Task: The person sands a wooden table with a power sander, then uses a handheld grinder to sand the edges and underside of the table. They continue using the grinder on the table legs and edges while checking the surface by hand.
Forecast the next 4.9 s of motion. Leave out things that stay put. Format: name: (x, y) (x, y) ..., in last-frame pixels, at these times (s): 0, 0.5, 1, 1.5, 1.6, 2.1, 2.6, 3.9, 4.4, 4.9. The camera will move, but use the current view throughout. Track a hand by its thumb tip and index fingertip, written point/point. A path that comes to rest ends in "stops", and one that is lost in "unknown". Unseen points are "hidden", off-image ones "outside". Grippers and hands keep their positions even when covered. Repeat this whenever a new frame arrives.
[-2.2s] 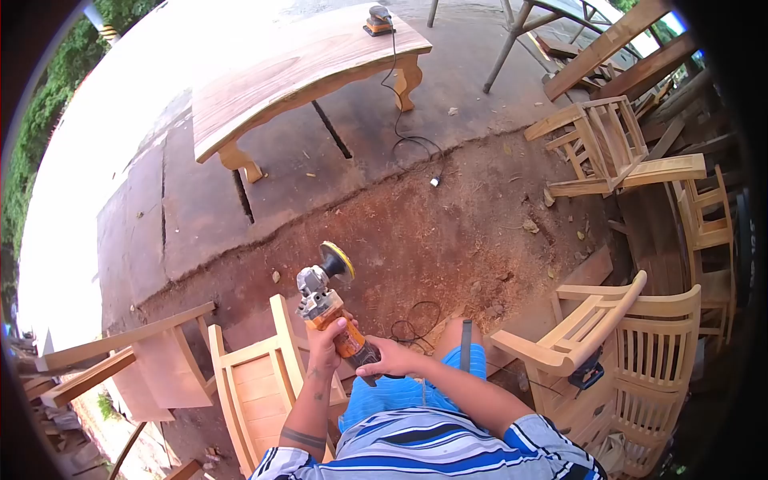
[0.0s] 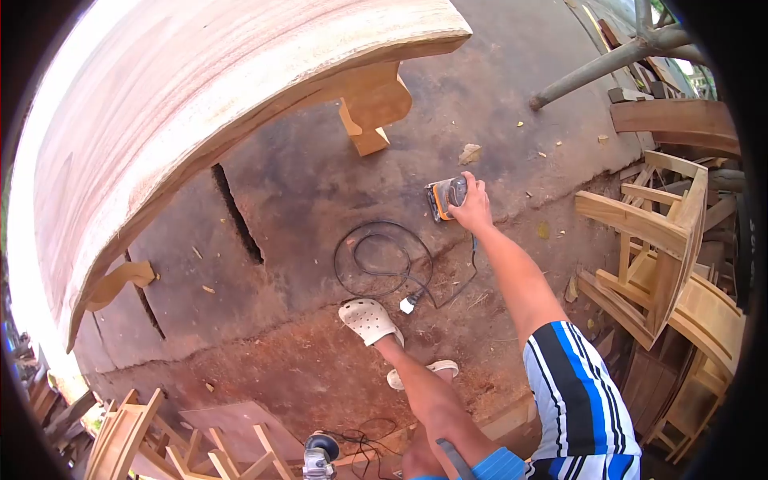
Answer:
orange angle grinder with sanding disc: hidden (273, 477) outside (148, 448) (134, 440) (89, 401) (77, 392) (77, 378) (78, 386) (78, 368)

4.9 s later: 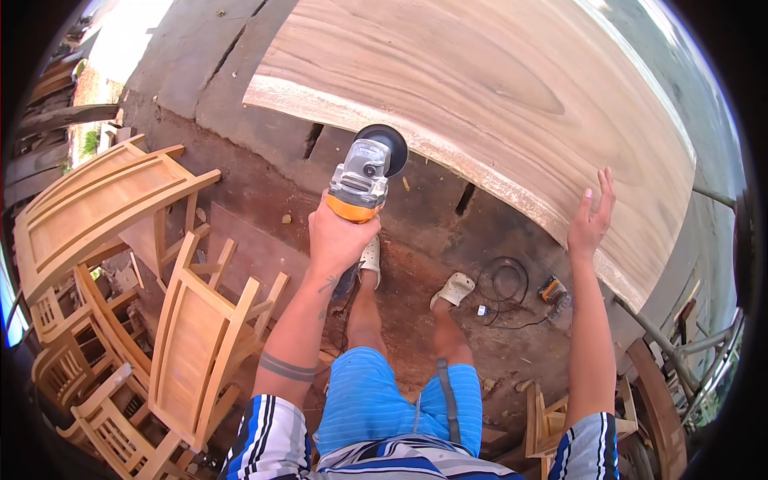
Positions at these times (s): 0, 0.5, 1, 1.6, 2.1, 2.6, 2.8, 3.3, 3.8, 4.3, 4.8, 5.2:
orange angle grinder with sanding disc: (359, 192) (413, 213) (351, 188) (492, 260) (500, 264) (557, 299) (543, 288) (474, 239) (569, 312) (607, 329) (625, 338) (619, 331)
left hand: (376, 214)/(353, 199) (428, 236)/(402, 218) (373, 209)/(361, 197) (502, 283)/(484, 264) (516, 284)/(502, 269) (559, 320)/(544, 300) (548, 309)/(533, 290) (491, 260)/(477, 245) (572, 329)/(562, 314) (603, 346)/(600, 332) (617, 355)/(618, 338) (614, 347)/(612, 332)
right hand: (591, 191)/(600, 170) (636, 262)/(645, 250) (637, 263)/(644, 251) (637, 264)/(645, 252) (648, 279)/(656, 269) (652, 287)/(659, 277) (651, 287)/(658, 277) (651, 287)/(659, 277) (652, 289)/(658, 278) (578, 365)/(582, 358) (504, 417)/(508, 412) (506, 409)/(509, 404)

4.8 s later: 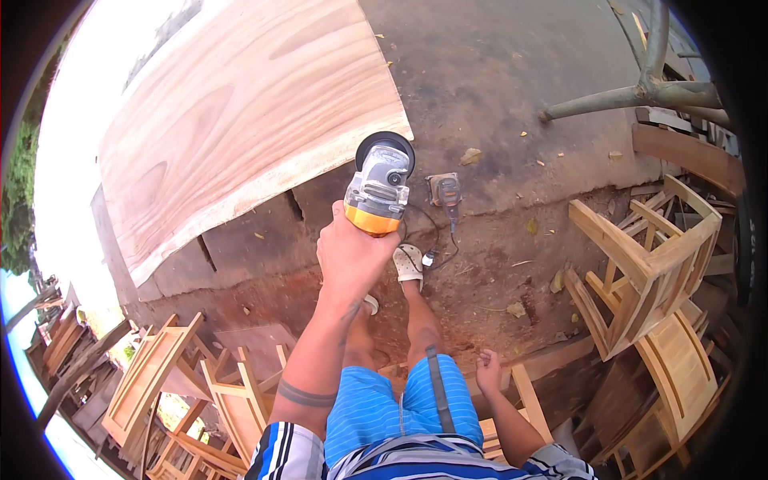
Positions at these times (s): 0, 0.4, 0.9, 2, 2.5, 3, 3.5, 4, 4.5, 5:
orange angle grinder with sanding disc: (378, 198) (337, 208) (338, 211) (196, 290) (220, 321) (255, 273) (265, 251) (329, 225) (391, 201) (302, 232)
left hand: (391, 228)/(359, 212) (359, 230)/(331, 220) (357, 233)/(326, 221) (207, 286)/(204, 284) (237, 331)/(224, 318) (260, 286)/(247, 266) (274, 263)/(258, 243) (327, 240)/(312, 216) (376, 215)/(368, 189) (300, 249)/(285, 225)
right hand: (479, 359)/(484, 349) (475, 349)/(480, 340) (472, 338)/(476, 330) (414, 245)/(421, 219) (255, 326)/(264, 311) (231, 293)/(247, 266) (245, 274)/(261, 241) (307, 252)/(321, 219) (373, 229)/(378, 196) (284, 262)/(294, 227)

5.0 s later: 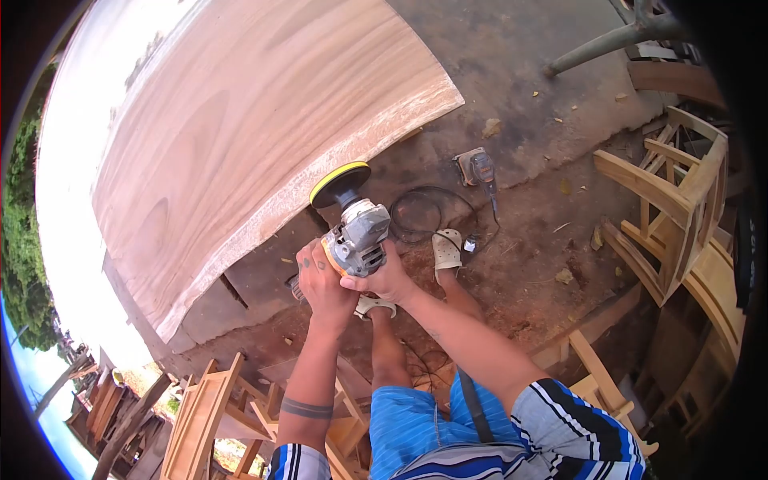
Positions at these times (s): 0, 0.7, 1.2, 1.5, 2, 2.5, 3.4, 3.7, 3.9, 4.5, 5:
orange angle grinder with sanding disc: (354, 240) (255, 307) (224, 340) (251, 344) (273, 308) (253, 305) (247, 307) (224, 318) (211, 332) (202, 347) (197, 351)
left hand: (353, 261)/(331, 236) (261, 316)/(240, 302) (233, 339)/(221, 330) (258, 340)/(246, 333) (288, 307)/(267, 310) (264, 303)/(244, 308) (256, 308)/(245, 309) (231, 318)/(223, 317) (214, 329)/(208, 328) (203, 340)/(201, 342) (197, 345)/(195, 346)
right hand: (342, 281)/(342, 236) (242, 339)/(247, 299) (218, 364)/(219, 323) (244, 368)/(250, 329) (215, 254)/(207, 237) (184, 209)/(171, 196) (184, 209)/(171, 197) (183, 210)/(171, 197) (182, 211)/(170, 198) (178, 293)/(162, 280) (183, 320)/(164, 315)

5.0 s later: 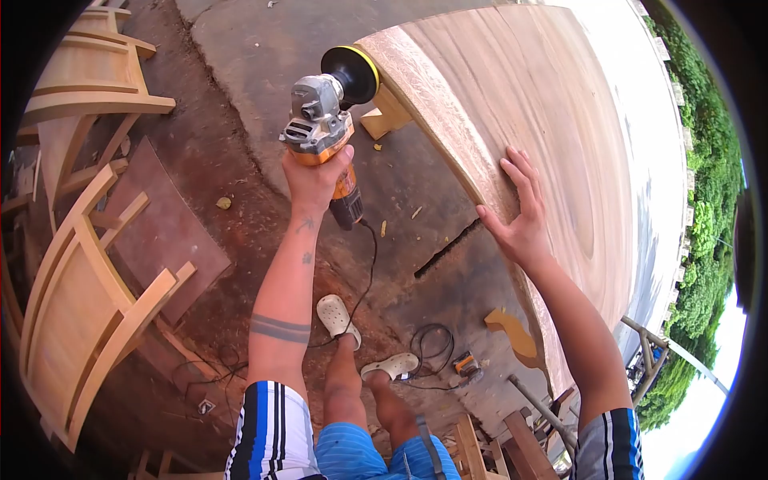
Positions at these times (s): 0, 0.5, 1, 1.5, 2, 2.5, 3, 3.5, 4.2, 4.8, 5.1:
orange angle grinder with sanding disc: (318, 132) (316, 152) (350, 156) (277, 81) (318, 83) (351, 104) (241, 79) (223, 218) (288, 84) (362, 171) (424, 241)
left hand: (349, 148)/(332, 126) (344, 174)/(331, 152) (376, 182)/(356, 157) (302, 104)/(291, 92) (334, 123)/(304, 100) (360, 147)/(326, 119) (269, 103)/(259, 91) (259, 236)/(235, 214) (314, 113)/(300, 98) (382, 206)/(357, 174) (420, 271)/(403, 232)
right hand: (482, 206)/(504, 161) (486, 198)/(502, 158) (494, 192)/(504, 159) (496, 193)/(505, 159) (505, 191)/(510, 158) (510, 189)/(514, 159) (465, 190)/(454, 145) (413, 155)/(399, 116) (503, 295)/(495, 255) (531, 315)/(551, 284) (532, 313)/(552, 285)

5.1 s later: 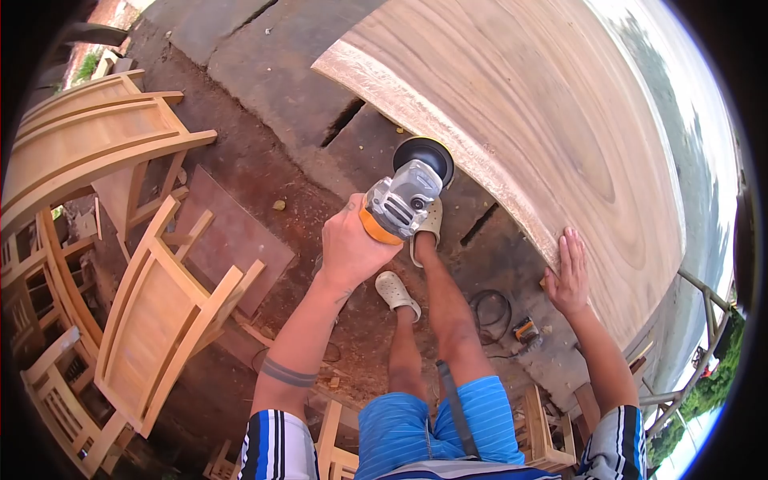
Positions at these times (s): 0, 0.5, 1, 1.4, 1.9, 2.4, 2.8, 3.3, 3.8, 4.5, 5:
orange angle grinder with sanding disc: (397, 208) (341, 255) (302, 266) (315, 219) (365, 168) (354, 157) (333, 142) (334, 162) (277, 170) (203, 180) (296, 129)
left hand: (399, 233)/(377, 203) (361, 272)/(336, 252) (324, 274)/(306, 265) (331, 223)/(326, 211) (366, 170)/(385, 161) (354, 160)/(377, 152) (334, 141)/(356, 137) (341, 161)/(352, 157) (295, 175)/(284, 169) (227, 177)/(213, 171) (315, 143)/(298, 126)
right hand: (550, 268)/(563, 237) (494, 211)/(468, 169) (333, 79)/(309, 57) (356, 44)/(352, 25) (357, 46)/(350, 27) (360, 46)/(351, 26) (358, 46)/(348, 26) (358, 45)/(350, 26) (358, 45)/(350, 26) (338, 82)/(335, 34) (418, 145)/(430, 97)

